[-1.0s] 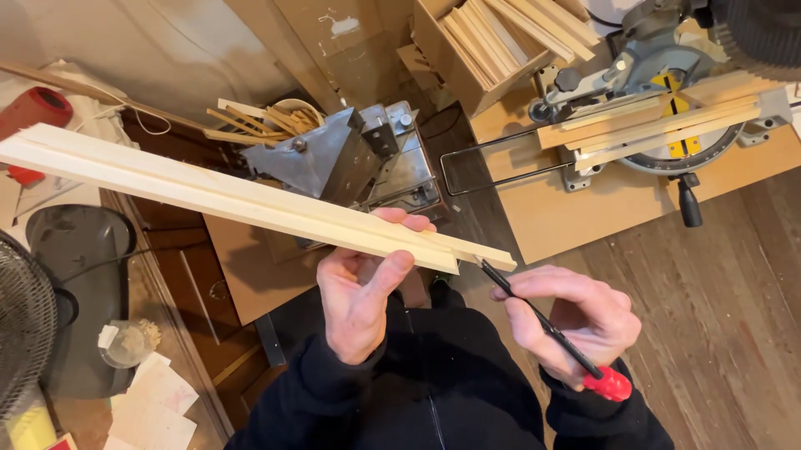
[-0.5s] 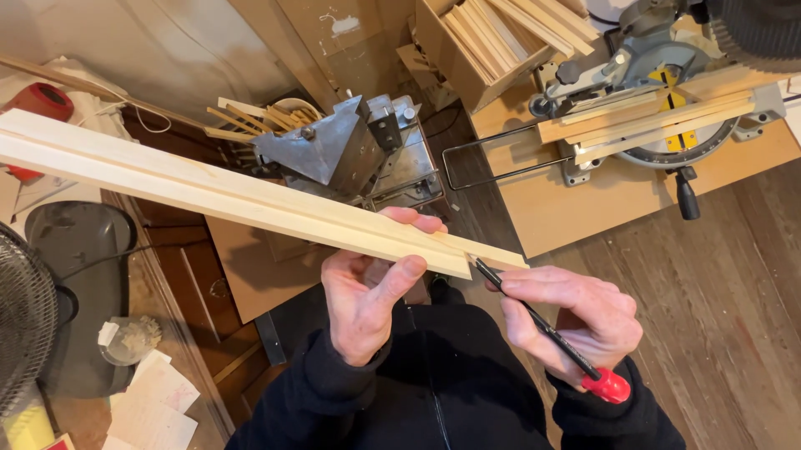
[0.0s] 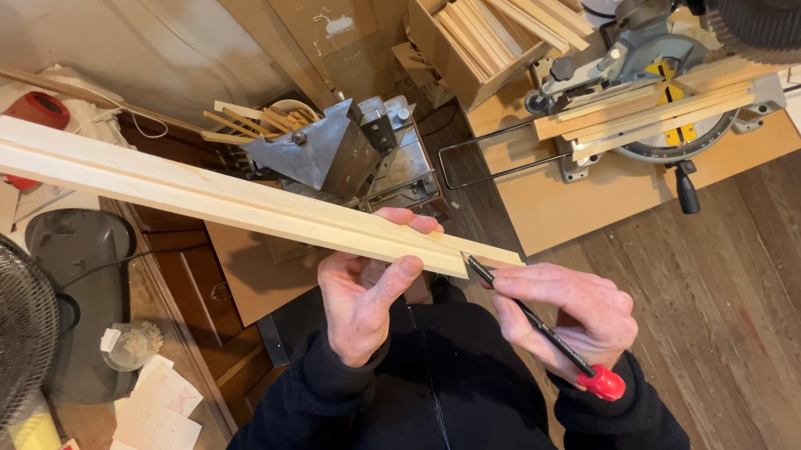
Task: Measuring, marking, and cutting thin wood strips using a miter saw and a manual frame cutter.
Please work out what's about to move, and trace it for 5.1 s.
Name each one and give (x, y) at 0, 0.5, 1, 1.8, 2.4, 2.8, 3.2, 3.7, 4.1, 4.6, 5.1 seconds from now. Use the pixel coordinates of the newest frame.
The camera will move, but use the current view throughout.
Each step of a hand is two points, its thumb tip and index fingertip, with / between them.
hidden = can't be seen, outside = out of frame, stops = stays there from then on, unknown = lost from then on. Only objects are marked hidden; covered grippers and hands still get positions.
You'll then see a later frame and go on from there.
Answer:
long pale wood strip: (260, 190) (254, 225) (447, 164) (346, 205) (313, 222) (306, 240) (296, 244) (285, 226) (278, 214) (243, 226) (257, 206)
grooved pale wood molding strip: (232, 214) (245, 266) (391, 194) (485, 149) (492, 156) stops
black pencil with red topper: (543, 328) (548, 307) (526, 258) (524, 182) (568, 206) (561, 191) stops
left hand: (415, 259)/(408, 215) (464, 270)/(453, 238) (494, 283)/(483, 242) (435, 268)/(433, 246) (409, 261)/(407, 244) (370, 257)/(369, 245) (338, 247)/(341, 239) (308, 227)/(306, 222) (295, 214)/(301, 194) (276, 235)/(283, 213) (288, 215)/(294, 196)
right hand: (499, 292)/(505, 277) (489, 296)/(498, 256) (487, 250)/(495, 225) (510, 180)/(515, 166) (562, 213)/(566, 204) (577, 213)/(578, 200) (404, 236)/(400, 226) (383, 204)/(382, 195) (392, 202)/(385, 184) (457, 195)/(459, 183) (465, 216)/(465, 204)

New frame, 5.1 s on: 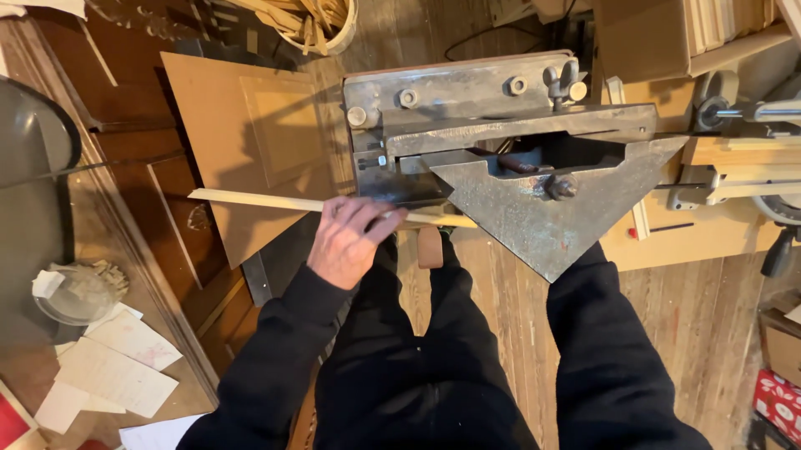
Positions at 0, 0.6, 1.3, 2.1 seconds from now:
long pale wood strip: (333, 207) (308, 184) (340, 205) (348, 212)
left hand: (378, 231)/(400, 210) (365, 205)/(388, 184) (390, 219)/(407, 195) (421, 217)/(435, 199)
right hand: (562, 246)/(563, 228) (549, 245)/(549, 228) (529, 234)/(529, 217) (520, 206)/(525, 185)

